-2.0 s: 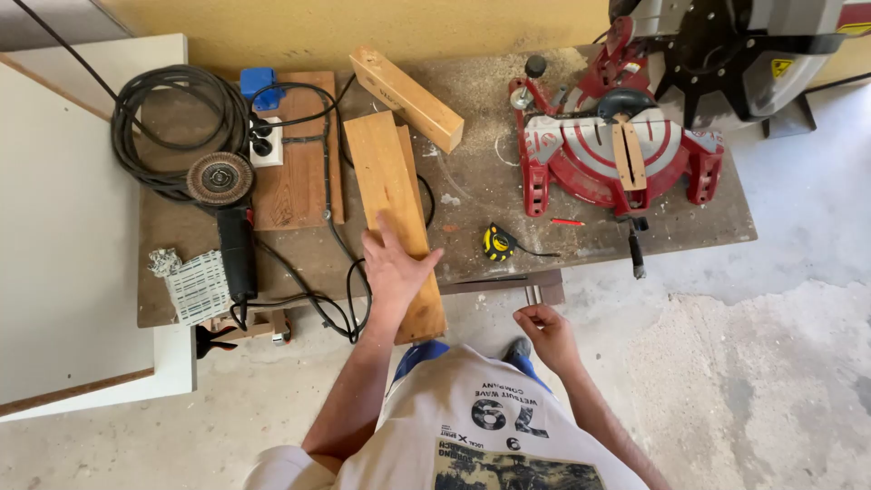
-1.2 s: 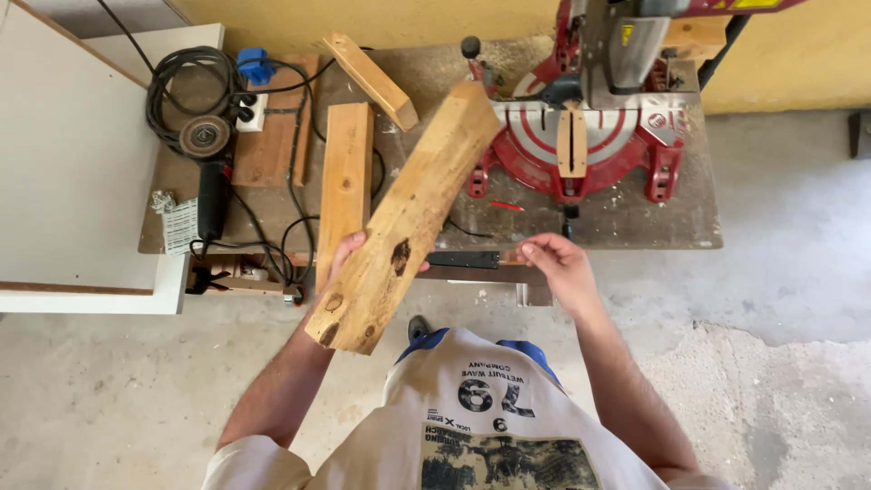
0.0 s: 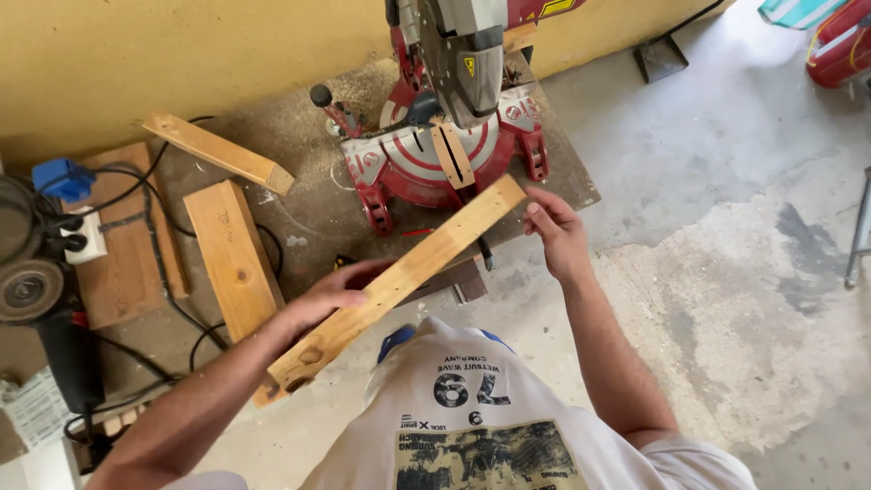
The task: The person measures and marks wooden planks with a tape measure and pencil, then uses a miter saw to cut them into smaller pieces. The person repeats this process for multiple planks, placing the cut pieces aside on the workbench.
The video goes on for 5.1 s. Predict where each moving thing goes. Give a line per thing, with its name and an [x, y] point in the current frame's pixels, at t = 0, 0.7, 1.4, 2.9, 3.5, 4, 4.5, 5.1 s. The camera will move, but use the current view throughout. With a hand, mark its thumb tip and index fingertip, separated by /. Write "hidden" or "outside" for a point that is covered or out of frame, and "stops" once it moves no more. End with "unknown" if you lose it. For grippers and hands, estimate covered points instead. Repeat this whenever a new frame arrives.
wooden plank with dark knot: [399, 282] [344, 205] [357, 168] [437, 156] [454, 145] stops
yellow and black tape measure: [342, 263] [342, 263] [342, 263] [342, 263] [342, 263] [358, 265] [440, 238] [547, 137]
left hand: [364, 297]/[388, 255] [368, 290]/[319, 220] [348, 238]/[309, 193] [416, 174]/[415, 184] [410, 219]/[402, 225] [378, 272]/[343, 259] [429, 228]/[423, 219] [332, 181]/[329, 181]
right hand: [532, 205]/[530, 191] [403, 328]/[384, 281] [422, 302]/[432, 236] [529, 170]/[509, 114] [523, 143]/[522, 137] [415, 269]/[410, 265] [429, 266]/[421, 215] [540, 147]/[524, 132]

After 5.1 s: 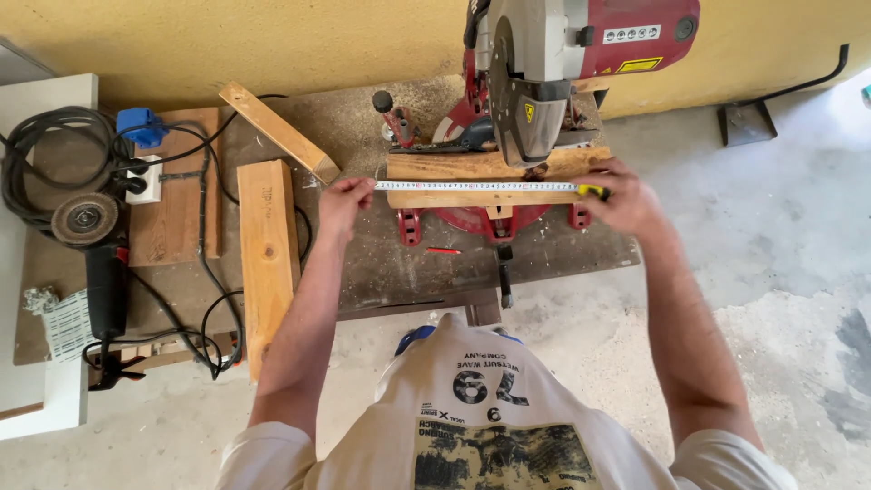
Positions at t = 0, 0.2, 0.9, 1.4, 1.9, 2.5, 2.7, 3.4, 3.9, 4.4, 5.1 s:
wooden plank with dark knot: [497, 177] [497, 177] [497, 177] [497, 177] [497, 177] [491, 180] [465, 197] [415, 259] [478, 202] [484, 192] [481, 192]
yellow and black tape measure: [593, 192] [621, 182] [637, 183] [634, 193] [539, 270] [619, 215] [596, 249] [563, 276] [588, 249] [592, 244] [587, 232]
left hand: [373, 184]/[370, 183] [387, 182]/[381, 182] [384, 185]/[379, 182] [388, 191]/[383, 187] [499, 253]/[491, 249] [458, 191]/[446, 206] [430, 207]/[419, 221] [397, 232]/[391, 226] [519, 176]/[507, 165] [524, 175]/[496, 173] [399, 224]/[384, 214]
right hand: [584, 198]/[571, 180] [612, 188]/[602, 170] [630, 192]/[618, 176] [624, 200]/[610, 186] [532, 275]/[522, 261] [628, 206]/[617, 194] [601, 244]/[589, 231] [570, 273]/[552, 260] [598, 246]/[587, 230] [602, 237]/[591, 223] [593, 237]/[583, 223]

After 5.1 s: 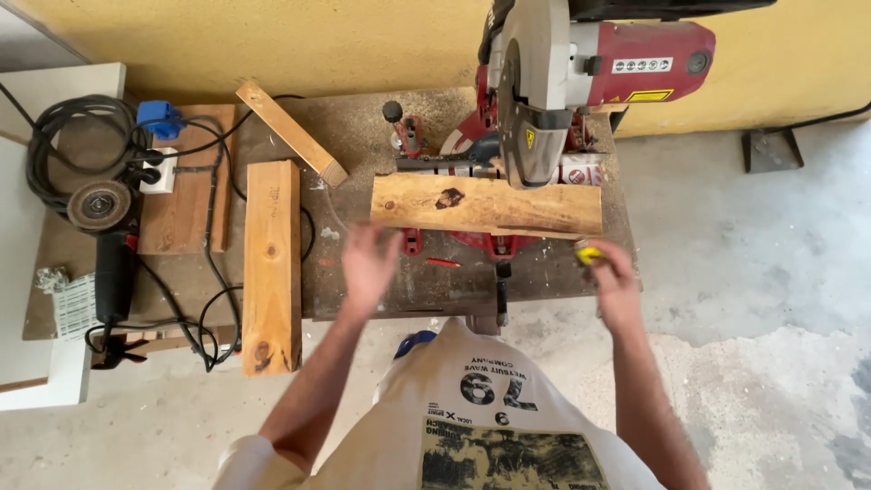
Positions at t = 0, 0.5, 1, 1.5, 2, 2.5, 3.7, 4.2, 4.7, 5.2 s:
yellow and black tape measure: [591, 256] [516, 263] [622, 216] [621, 210] [634, 210] [612, 217] [626, 212] stops
red pencil: [442, 263] [442, 263] [442, 263] [442, 263] [442, 263] [442, 263] [521, 288] [541, 204] [537, 205] [589, 215]
left hand: [403, 232]/[388, 221] [444, 252]/[440, 241] [378, 191]/[369, 183] [504, 253]/[506, 229] [518, 232]/[522, 212] [514, 223]/[515, 211] [490, 224]/[503, 209] [500, 226]/[505, 204] stops
right hand: [596, 262]/[587, 247] [512, 269]/[498, 246] [616, 220]/[605, 204] [610, 219]/[610, 196] [620, 214]/[644, 185] [604, 221]/[644, 202] [507, 301]/[506, 292] [526, 213]/[525, 206] [524, 214]/[522, 207] [573, 215]/[559, 203]

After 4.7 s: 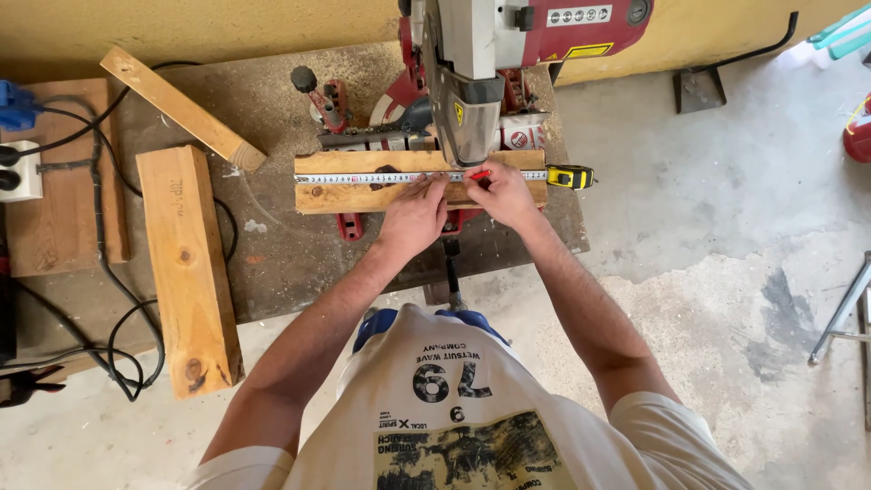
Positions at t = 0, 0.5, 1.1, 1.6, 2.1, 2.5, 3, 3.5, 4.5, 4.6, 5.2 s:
wooden plank with dark knot: [421, 181] [419, 180] [422, 180] [422, 180] [422, 180] [418, 183] [403, 160] [406, 162] [399, 162] stops
yellow and black tape measure: [569, 177] [569, 177] [559, 189] [369, 272] [305, 274] [297, 273] stops
red pencil: [479, 176] [533, 185] hidden hidden [351, 243] [361, 264] stops
red and silver miter saw: [464, 99] [464, 99] [464, 99] [464, 99] [464, 99] [464, 99] [464, 99] [468, 93] [473, 129] stops
left hand: [445, 201]/[447, 177] [443, 201]/[446, 176] [418, 180]/[428, 171] [351, 279]/[359, 257] [312, 290]/[301, 264] [410, 228]/[404, 174] [411, 195]/[401, 132] [413, 196]/[396, 129] [407, 196]/[393, 133] [403, 196]/[391, 134] [401, 197]/[389, 133]
right hand: [467, 186]/[464, 178] [518, 184]/[502, 173] [540, 201]/[546, 178] [367, 280]/[367, 261] [348, 278]/[335, 251] [378, 286]/[379, 269] unknown

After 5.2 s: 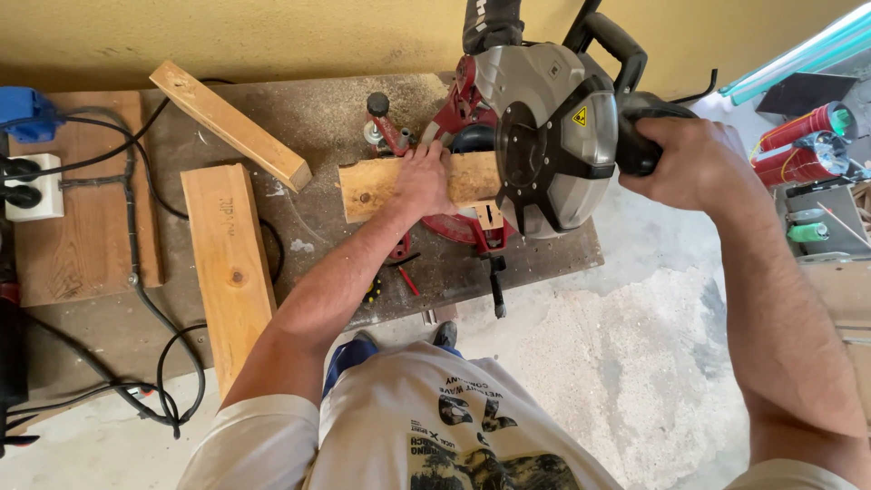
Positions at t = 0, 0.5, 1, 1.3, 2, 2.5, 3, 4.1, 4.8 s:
wooden plank with dark knot: [444, 182] [441, 181] [440, 181] [440, 182] [439, 179] [438, 180] [426, 182] [420, 182] [421, 188]
red and silver miter saw: [533, 150] [527, 154] [526, 156] [523, 157] [521, 159] [519, 161] [516, 163] [543, 140] [541, 117]
right hand: [624, 174]/[648, 163] [611, 195]/[635, 182] [604, 201]/[628, 185] [598, 204]/[619, 187] [587, 216]/[606, 192] [582, 221]/[599, 201] [578, 230]/[592, 212] [642, 105]/[696, 49] [541, 222]/[540, 163]

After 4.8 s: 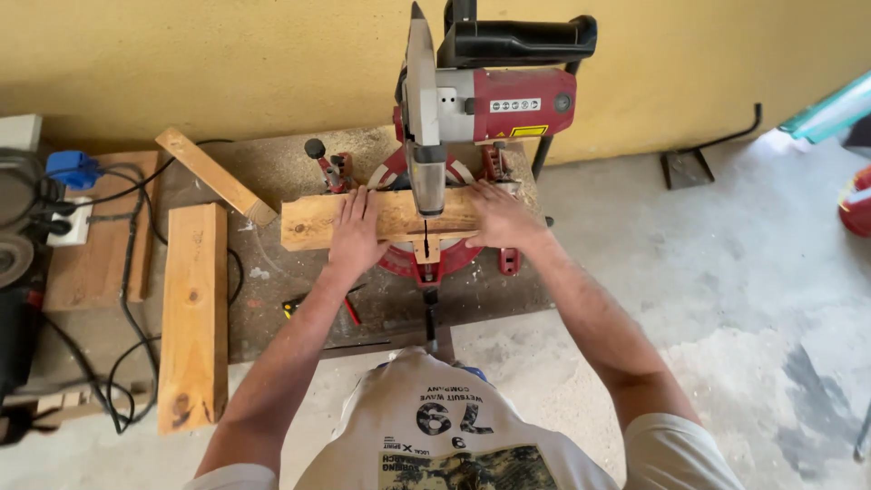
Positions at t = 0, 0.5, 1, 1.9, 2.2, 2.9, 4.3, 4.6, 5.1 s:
wooden plank with dark knot: [354, 219] [355, 216] [355, 216] [355, 216] [354, 222] [347, 312] [368, 223] stops
yellow and black tape measure: [294, 308] [294, 308] [294, 308] [294, 308] [294, 308] [294, 308] [294, 308] [295, 313] [321, 310]
short wooden block: [456, 210] [451, 211] [517, 196] hidden hidden hidden hidden hidden hidden
left hand: [390, 248]/[375, 192] [412, 290]/[390, 263] [420, 291]/[397, 271] [385, 272]/[384, 275] [373, 223]/[371, 241] [331, 318]/[331, 300] [290, 299]/[296, 280] [298, 326]/[294, 294] [312, 315]/[306, 291]
right hand: [463, 250]/[462, 195] [469, 250]/[461, 197] [534, 164]/[520, 183] [524, 137]/[535, 142] [531, 234]/[535, 253] [383, 321]/[383, 321] [321, 319]/[320, 307] [301, 331]/[292, 298] [312, 322]/[307, 291]

